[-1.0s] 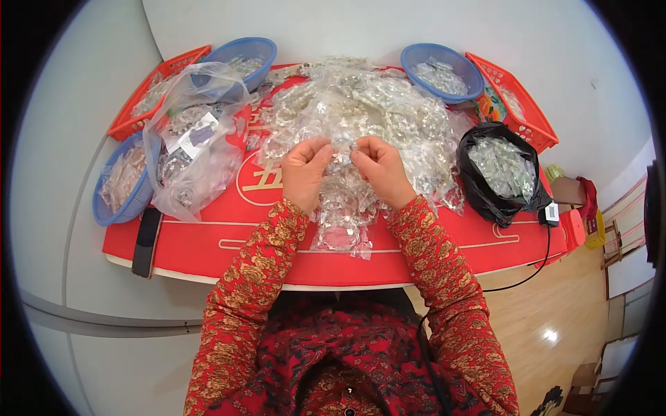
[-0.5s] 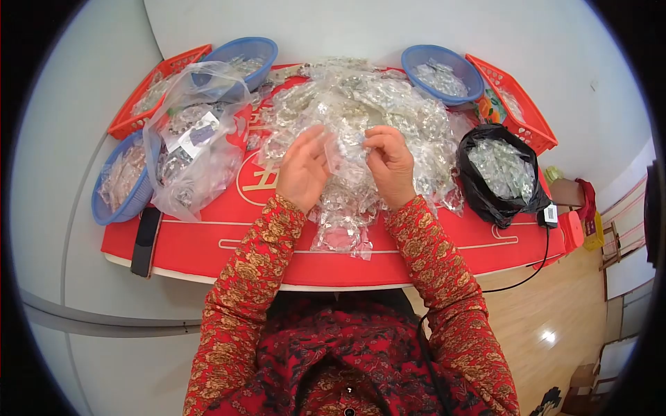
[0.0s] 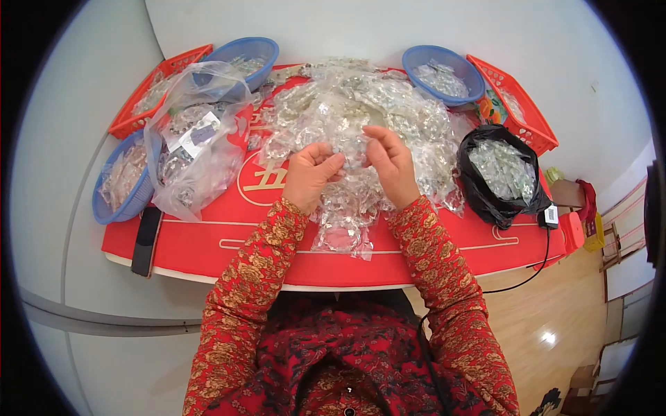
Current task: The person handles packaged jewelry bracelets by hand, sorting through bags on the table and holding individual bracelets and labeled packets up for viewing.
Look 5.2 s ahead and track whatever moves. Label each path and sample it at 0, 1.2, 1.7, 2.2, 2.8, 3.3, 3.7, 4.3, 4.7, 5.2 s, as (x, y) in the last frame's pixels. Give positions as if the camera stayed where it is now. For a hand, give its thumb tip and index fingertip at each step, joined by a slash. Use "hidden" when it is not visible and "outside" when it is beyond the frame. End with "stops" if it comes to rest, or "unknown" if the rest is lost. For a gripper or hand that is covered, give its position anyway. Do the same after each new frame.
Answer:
clear plastic packet with silver bracelet: (350, 154) (351, 158) (349, 160) (345, 157) (387, 105) hidden hidden hidden hidden hidden
left hand: (339, 156)/(335, 155) (345, 166)/(343, 151) (345, 162)/(343, 157) (337, 158)/(337, 156) (324, 144)/(327, 147) (324, 148)/(327, 153) (333, 154)/(326, 169) (356, 333)/(372, 309) (270, 357)/(296, 310) (284, 328)/(290, 229)
right hand: (369, 147)/(363, 140) (360, 153)/(361, 142) (357, 155)/(359, 148) (355, 157)/(354, 154) (403, 104)/(403, 109) (352, 151)/(349, 145) (333, 205)/(340, 203) (335, 200)/(343, 199) (332, 197)/(336, 196) (333, 194)/(341, 194)

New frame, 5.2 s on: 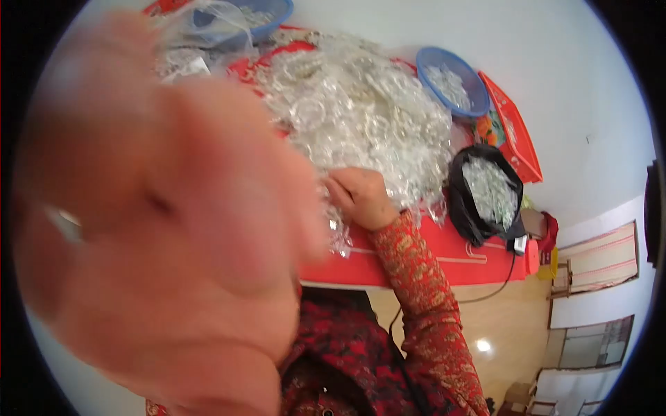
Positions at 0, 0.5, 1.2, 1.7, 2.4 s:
clear plastic packet with silver bracelet: hidden hidden (385, 83) (398, 90) (350, 128)
right hand: (326, 182)/(335, 184) (326, 185)/(334, 186) (397, 99)/(398, 94) (401, 108)/(407, 107) (376, 134)/(372, 124)

